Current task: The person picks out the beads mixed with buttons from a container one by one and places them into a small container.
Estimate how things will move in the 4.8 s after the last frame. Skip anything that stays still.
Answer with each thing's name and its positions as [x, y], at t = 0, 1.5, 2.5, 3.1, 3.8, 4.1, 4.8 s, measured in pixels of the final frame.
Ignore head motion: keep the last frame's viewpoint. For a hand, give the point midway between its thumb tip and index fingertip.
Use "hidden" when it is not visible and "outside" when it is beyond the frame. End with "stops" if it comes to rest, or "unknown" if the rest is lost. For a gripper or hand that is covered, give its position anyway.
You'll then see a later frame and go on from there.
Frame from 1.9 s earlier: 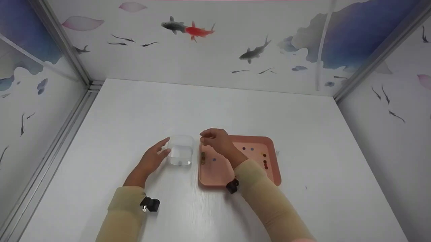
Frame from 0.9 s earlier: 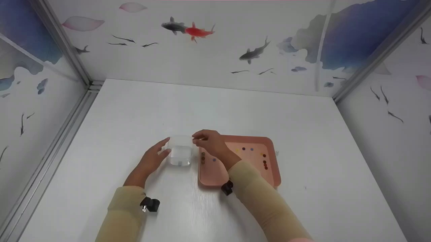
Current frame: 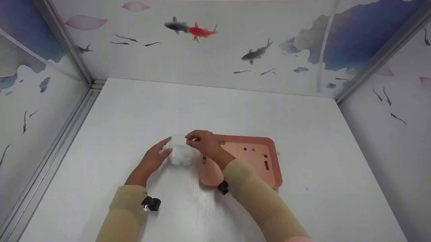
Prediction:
right hand: [189, 142] [184, 141] [191, 139] [199, 138] [208, 135] [211, 135] [217, 139]

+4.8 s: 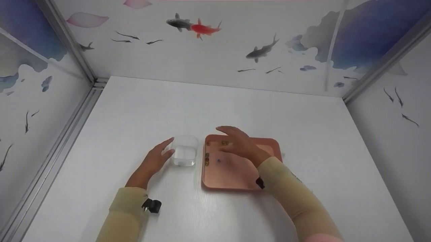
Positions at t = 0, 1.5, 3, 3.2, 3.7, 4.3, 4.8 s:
right hand: [220, 140] [227, 139] [228, 145] stops

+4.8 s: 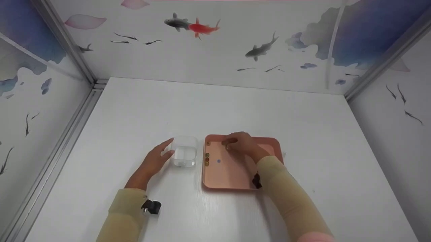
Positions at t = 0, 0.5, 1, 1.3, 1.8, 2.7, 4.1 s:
small green glass bead: [226, 143] [226, 141] [228, 139] [227, 138] [226, 135] [219, 132] [200, 137]
right hand: [228, 145] [229, 140] [230, 136] [229, 135] [228, 132] [222, 128] [203, 134]

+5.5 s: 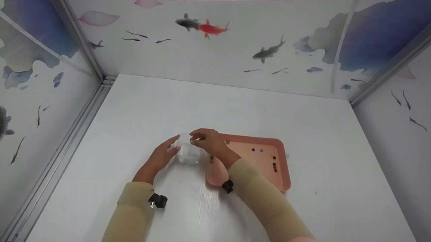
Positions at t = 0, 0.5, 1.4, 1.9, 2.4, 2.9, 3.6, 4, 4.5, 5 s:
small green glass bead: [191, 141] [191, 143] hidden hidden [181, 154] stops

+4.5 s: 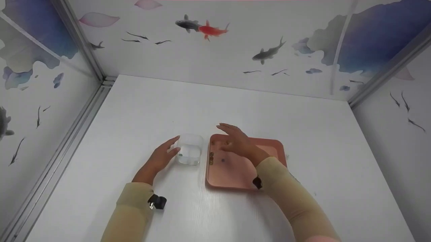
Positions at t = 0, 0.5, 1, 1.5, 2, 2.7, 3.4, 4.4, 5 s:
right hand: [222, 137] [225, 134] [228, 133] [230, 134] [231, 137] [231, 142] stops

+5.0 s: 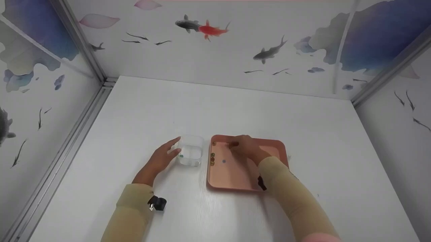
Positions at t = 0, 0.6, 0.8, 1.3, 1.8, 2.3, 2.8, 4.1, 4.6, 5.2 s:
small olive glass bead: [229, 145] [229, 144] [230, 144] [231, 144] [232, 143] [232, 142] [232, 140] [227, 136] [221, 137] [215, 138]
right hand: [231, 144] [231, 144] [231, 145] [233, 144] [234, 142] [233, 140] [233, 138] [228, 133] [222, 134] [217, 135]

